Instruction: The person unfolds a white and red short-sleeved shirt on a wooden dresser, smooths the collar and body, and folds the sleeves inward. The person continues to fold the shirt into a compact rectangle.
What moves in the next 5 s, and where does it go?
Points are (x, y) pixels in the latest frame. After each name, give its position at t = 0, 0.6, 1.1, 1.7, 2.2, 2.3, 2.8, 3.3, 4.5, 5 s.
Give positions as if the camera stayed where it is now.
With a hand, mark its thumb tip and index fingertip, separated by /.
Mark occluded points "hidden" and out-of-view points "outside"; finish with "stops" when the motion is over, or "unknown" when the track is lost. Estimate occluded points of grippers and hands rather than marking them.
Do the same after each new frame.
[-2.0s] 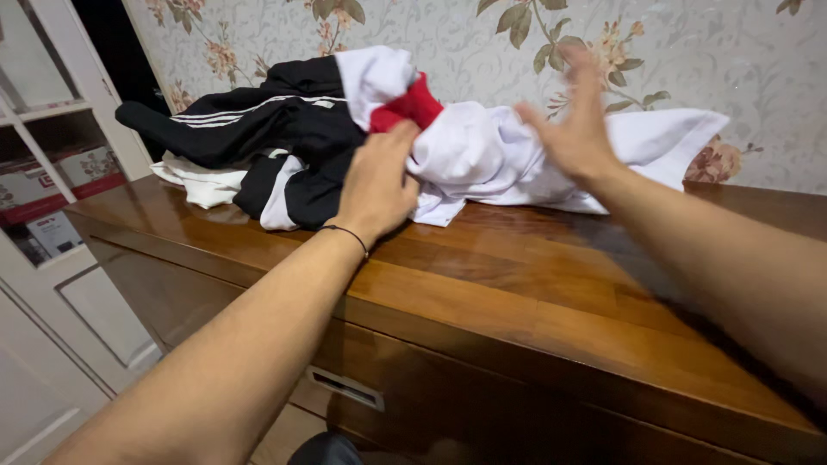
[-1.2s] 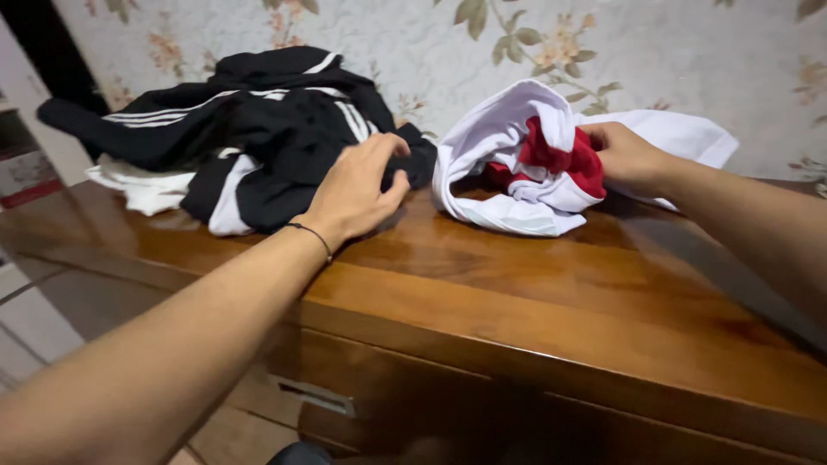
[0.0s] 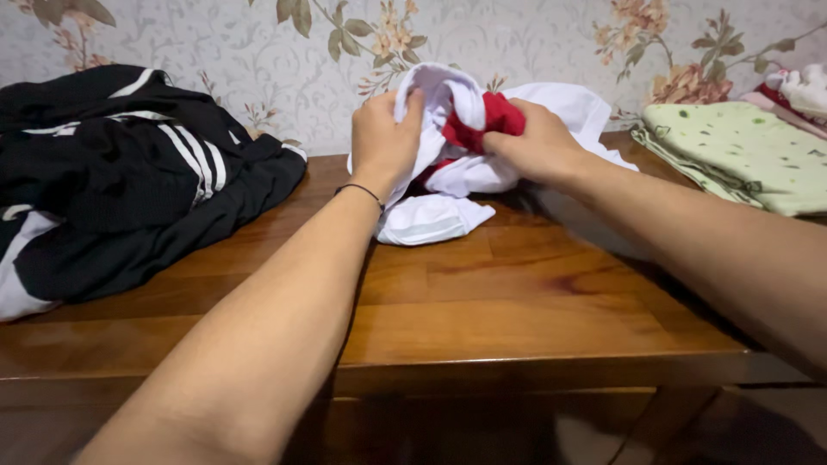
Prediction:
white and red collared shirt: (472, 149) (477, 154) (477, 140) (476, 148) (476, 131) (479, 127) (475, 145) (474, 147) (477, 142) (473, 131)
left hand: (418, 92)/(415, 100) (408, 112)/(404, 118) (414, 92)/(409, 104) (425, 102)/(418, 114) (420, 100)/(412, 109) (420, 102)/(410, 110) (419, 96)/(408, 109) (413, 98)/(405, 107) (399, 92)/(396, 99) (383, 87)/(386, 86)
right hand: (488, 139)/(489, 115) (515, 145)/(504, 131) (515, 127)/(502, 115) (520, 110)/(512, 103) (567, 59)/(559, 55) (569, 57)/(558, 57) (505, 113)/(525, 98) (493, 162)/(505, 85) (539, 110)/(547, 92) (558, 74)/(556, 61)

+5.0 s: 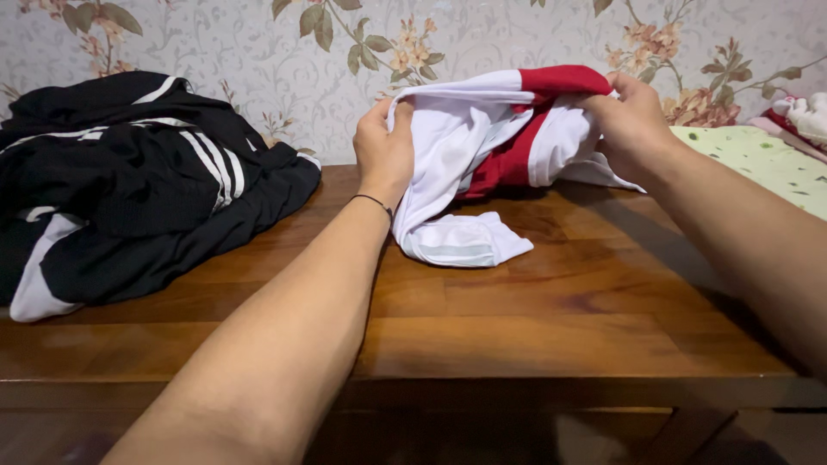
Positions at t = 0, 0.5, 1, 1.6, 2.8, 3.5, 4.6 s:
white and red collared shirt: (491, 149) (493, 160) (484, 164) (479, 169) (509, 215) stops
left hand: (406, 104)/(409, 103) (374, 97)/(385, 97) (385, 75)/(429, 81) (415, 97)/(450, 101) (425, 147)/(394, 135) (417, 146)/(413, 137) (412, 142)/(416, 134)
right hand: (577, 98)/(574, 86) (587, 71)/(569, 90) (549, 171)/(533, 147) (552, 153)/(538, 134) (573, 111)/(577, 147) (553, 121)/(558, 153) (549, 128)/(557, 157)

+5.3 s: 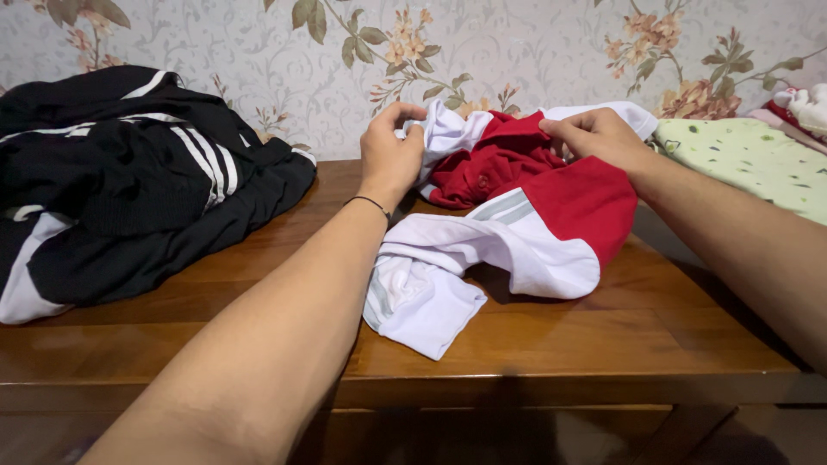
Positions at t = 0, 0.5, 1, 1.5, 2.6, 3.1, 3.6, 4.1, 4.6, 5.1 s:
white and red collared shirt: (507, 212) (507, 211) (507, 211) (515, 202) (529, 202) (503, 212) (499, 207) (497, 205) (499, 208) (507, 213)
left hand: (414, 126)/(419, 115) (414, 126)/(419, 115) (415, 125)/(420, 112) (369, 105)/(373, 76) (467, 146)/(462, 138) (355, 99)/(353, 104) (361, 109)/(359, 116) (372, 110)/(368, 113) (354, 106)/(352, 112) (390, 111)/(384, 96)
right hand: (545, 124)/(551, 151) (545, 127)/(548, 151) (547, 126)/(550, 150) (642, 72)/(627, 88) (653, 43)/(618, 43) (579, 83)/(567, 89) (547, 134)/(541, 151) (540, 142)/(535, 154) (537, 156)/(528, 157) (546, 125)/(536, 140)

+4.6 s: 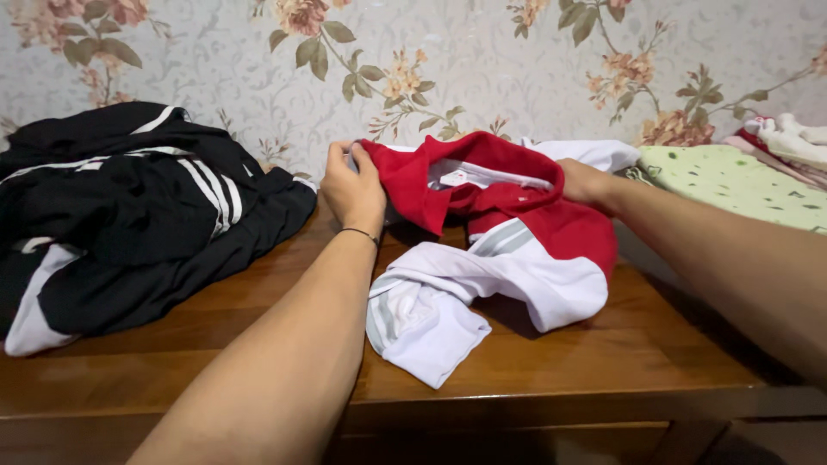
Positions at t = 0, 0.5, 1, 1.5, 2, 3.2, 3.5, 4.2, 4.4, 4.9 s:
white and red collared shirt: (498, 238) (505, 243) (513, 251) (511, 250) (512, 245) (514, 244) (513, 244) (518, 249) (515, 248) (512, 245)
left hand: (359, 141)/(357, 145) (393, 146)/(388, 132) (419, 163)/(429, 160) (414, 165)/(419, 163) (403, 161)/(416, 156) (449, 159)/(440, 172) (435, 152)/(431, 158) (450, 119)/(442, 125) (450, 120)/(443, 125) (448, 124)/(456, 135)
right hand: (534, 188)/(525, 188) (542, 160)/(532, 173) (527, 155)/(523, 163) (508, 194)/(512, 204) (556, 135)/(544, 143) (570, 122)/(558, 137) (563, 122)/(565, 138) (463, 179)/(464, 203) (471, 209)/(471, 178) (469, 127)/(451, 158)

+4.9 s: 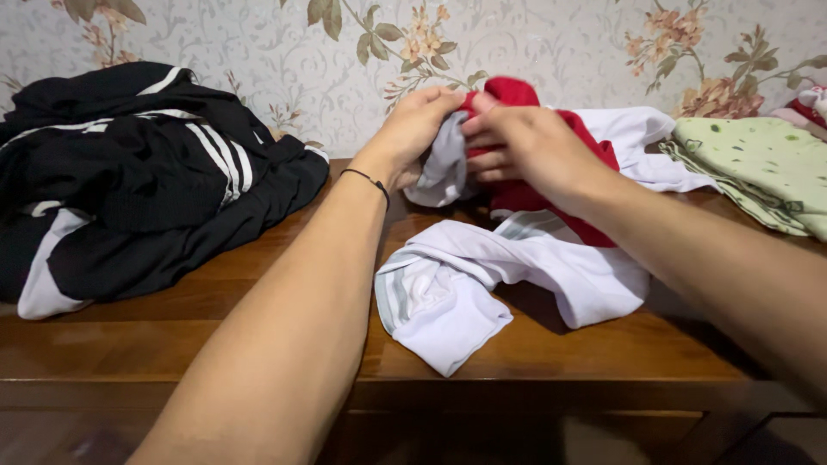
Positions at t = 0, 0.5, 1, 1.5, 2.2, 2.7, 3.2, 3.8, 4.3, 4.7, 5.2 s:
white and red collared shirt: (523, 222) (522, 225) (525, 222) (528, 212) (524, 203) stops
left hand: (458, 94)/(466, 106) (520, 134)/(522, 108) (484, 159)/(473, 141) (468, 106)/(447, 119) (427, 80)/(422, 96) (435, 82)/(420, 86) (439, 116)/(439, 126) (441, 82)/(469, 94) (476, 110)/(494, 119) (469, 107)/(483, 118) (434, 62)/(460, 66)
right hand: (482, 95)/(461, 130) (515, 104)/(504, 110) (558, 85)/(541, 91) (602, 50)/(559, 60) (623, 52)/(579, 61) (650, 58)/(612, 60) (636, 74)/(625, 67) (593, 79)/(604, 76) (582, 89)/(588, 78) (576, 91)/(585, 77) (590, 77)/(610, 76)

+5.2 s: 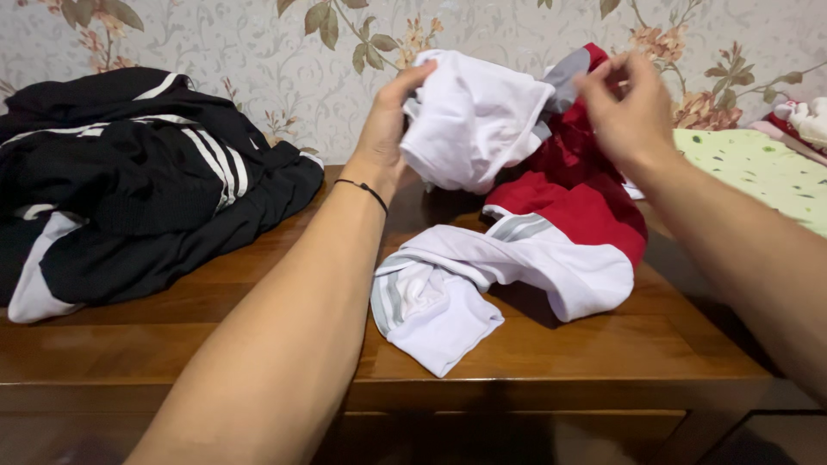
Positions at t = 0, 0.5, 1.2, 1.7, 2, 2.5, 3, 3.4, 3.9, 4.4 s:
white and red collared shirt: (519, 200) (531, 217) (593, 234) (553, 215) (546, 218) (550, 235) (555, 244) (549, 250) (559, 229) (516, 207)
left hand: (430, 63)/(456, 67) (519, 109)/(530, 137) (542, 196)/(545, 176) (539, 157)/(504, 98) (520, 162)/(527, 144) (481, 58)/(481, 41) (532, 165)/(512, 173) (487, 204)/(468, 193) (512, 152)/(504, 156) (441, 75)/(441, 82)
right hand: (583, 80)/(603, 79) (572, 94)/(560, 84) (699, 147)/(692, 173) (638, 87)/(615, 97) (646, 74)/(643, 84) (613, 134)/(640, 121) (630, 154)/(644, 159) (616, 77)/(616, 96) outside (652, 11)/(662, 14)

